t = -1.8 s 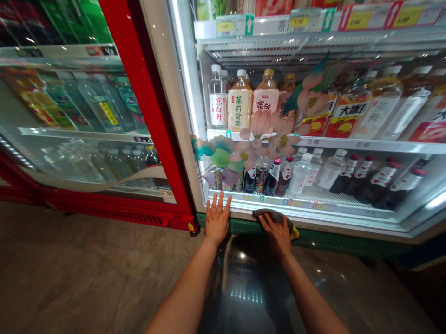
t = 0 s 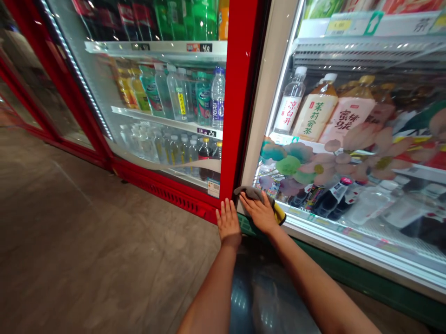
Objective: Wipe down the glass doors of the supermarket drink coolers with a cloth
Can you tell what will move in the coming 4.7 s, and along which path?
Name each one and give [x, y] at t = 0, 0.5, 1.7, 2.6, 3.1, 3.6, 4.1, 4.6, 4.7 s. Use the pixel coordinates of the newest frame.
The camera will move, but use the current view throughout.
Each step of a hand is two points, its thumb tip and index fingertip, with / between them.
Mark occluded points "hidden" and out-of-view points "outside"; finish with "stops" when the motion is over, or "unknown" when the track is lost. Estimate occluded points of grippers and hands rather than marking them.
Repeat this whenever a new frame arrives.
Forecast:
gray and yellow cleaning cloth: [261, 200] [270, 223] [268, 208] [290, 190] [260, 199] [283, 227] [319, 198] [267, 173] [262, 175]
left hand: [233, 220]/[231, 201] [237, 221]/[238, 202] [236, 221]/[237, 201] [242, 221]/[243, 201] [231, 223]/[232, 204] [241, 221]/[241, 201] [253, 217]/[254, 196] [239, 218]/[237, 197] [236, 218]/[234, 197]
right hand: [251, 208]/[238, 197] [262, 229]/[249, 223] [260, 216]/[246, 207] [278, 196]/[267, 183] [252, 207]/[239, 196] [275, 234]/[264, 230] [311, 208]/[296, 197] [258, 183]/[245, 171] [254, 186]/[239, 175]

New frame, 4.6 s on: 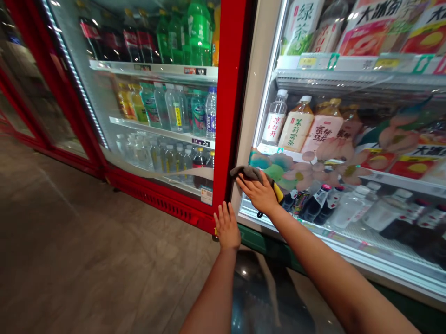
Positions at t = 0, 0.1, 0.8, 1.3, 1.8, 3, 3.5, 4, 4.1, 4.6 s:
gray and yellow cleaning cloth: [256, 181] [252, 183] [255, 147] [271, 34] outside hidden hidden hidden hidden hidden
silver-framed glass cooler door: [345, 139] [345, 139] [345, 139] [345, 139] [345, 139] [345, 139] outside hidden hidden hidden
left hand: [231, 224]/[230, 204] [229, 225]/[226, 204] [241, 182]/[237, 164] [258, 104]/[246, 73] outside outside outside unknown
right hand: [248, 190]/[236, 179] [245, 193]/[231, 183] [244, 159]/[231, 151] [253, 43]/[239, 29] outside unknown

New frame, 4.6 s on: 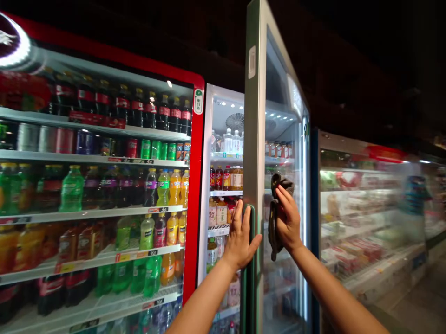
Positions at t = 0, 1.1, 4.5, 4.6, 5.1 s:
gray and yellow cleaning cloth: [279, 202] [332, 165] outside outside [373, 37]
silver-framed glass cooler door: [281, 209] [313, 198] hidden [320, 181] [322, 189]
left hand: [255, 236]/[248, 211] [333, 251]/[337, 225] unknown
right hand: [278, 208]/[276, 190] [318, 169]/[301, 155] [335, 19]/outside [335, 24]/outside [340, 57]/[351, 21]

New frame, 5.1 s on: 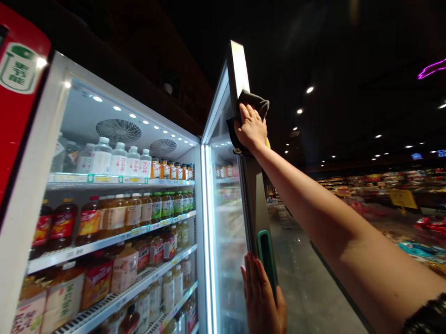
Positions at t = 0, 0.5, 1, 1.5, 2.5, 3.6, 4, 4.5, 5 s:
gray and yellow cleaning cloth: [249, 119] [272, 166] [282, 155] [299, 212] [289, 155] [272, 168] [269, 170] [276, 166] [259, 175]
silver-framed glass cooler door: [233, 213] [245, 213] [252, 213] [258, 225] [228, 205] [232, 191] [231, 193] [233, 194] [237, 197]
left hand: [267, 283]/[257, 263] [286, 274]/[278, 253] [300, 276]/[297, 250] [293, 272]/[283, 249] [265, 212]/[260, 198] [262, 191]/[256, 180] [257, 195]/[251, 185] [250, 196]/[245, 188] [252, 196]/[249, 187]
right hand: [236, 121]/[239, 105] [260, 169]/[261, 153] [271, 160]/[272, 142] [285, 213]/[283, 193] [278, 160]/[271, 155] [263, 161]/[262, 152] [261, 165]/[261, 155] [266, 160]/[266, 150] [252, 173]/[252, 164]

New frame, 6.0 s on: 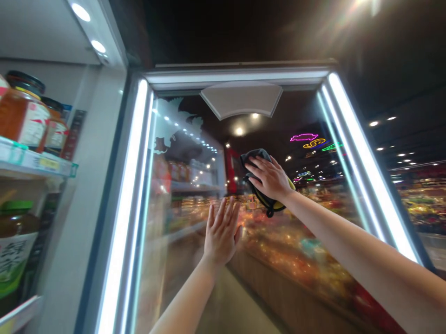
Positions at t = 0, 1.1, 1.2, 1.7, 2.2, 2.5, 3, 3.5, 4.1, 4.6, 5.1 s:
gray and yellow cleaning cloth: [264, 178] [250, 164] [259, 160] [268, 143] [321, 151] [227, 165] [248, 146] [245, 161] [192, 174] [169, 162] [164, 173]
silver-framed glass cooler door: [247, 223] [233, 206] [231, 205] [231, 208] [244, 215] [254, 218] [251, 215] [245, 216] [239, 214] [230, 215] [231, 214]
left hand: [239, 225]/[241, 203] [237, 221]/[241, 202] [237, 221]/[241, 203] [237, 222]/[242, 203] [240, 224]/[241, 204] [242, 227]/[241, 205] [190, 232]/[188, 211] [192, 233]/[188, 212] [194, 236]/[188, 214] [197, 238]/[189, 216] [195, 239]/[187, 216]
right hand: [249, 174]/[244, 163] [240, 159]/[235, 149] [249, 160]/[243, 151] [256, 146]/[256, 136] [307, 139]/[310, 133] [217, 165]/[213, 152] [232, 143]/[238, 131] [228, 166]/[223, 154] [179, 176]/[174, 171] [150, 162]/[146, 152] [144, 178]/[141, 167]

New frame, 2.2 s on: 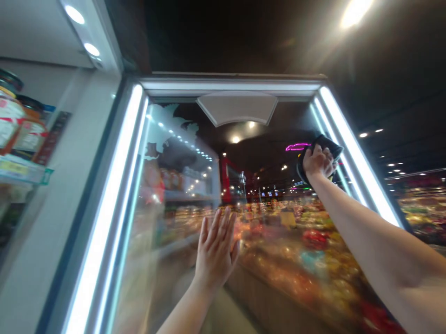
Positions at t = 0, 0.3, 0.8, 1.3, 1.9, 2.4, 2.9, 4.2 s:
gray and yellow cleaning cloth: [320, 159] [223, 173] [244, 153] [241, 169] [185, 182] [160, 169] [154, 181] [151, 202]
silver-framed glass cooler door: [240, 227] [252, 231] [248, 228] [241, 229] [235, 227] [224, 228] [225, 227] [238, 226]
left hand: [236, 239]/[237, 215] [238, 242]/[237, 217] [178, 248]/[177, 224] [181, 249]/[177, 225] [183, 253]/[177, 228] [186, 255]/[178, 230] [185, 257]/[176, 230] [120, 276]/[110, 249]
right hand: [305, 146]/[307, 140] [211, 172]/[208, 158] [228, 149]/[234, 138] [223, 173]/[218, 161] [169, 184]/[165, 179] [138, 169]/[135, 158] [130, 186]/[128, 174] [124, 210]/[123, 191]

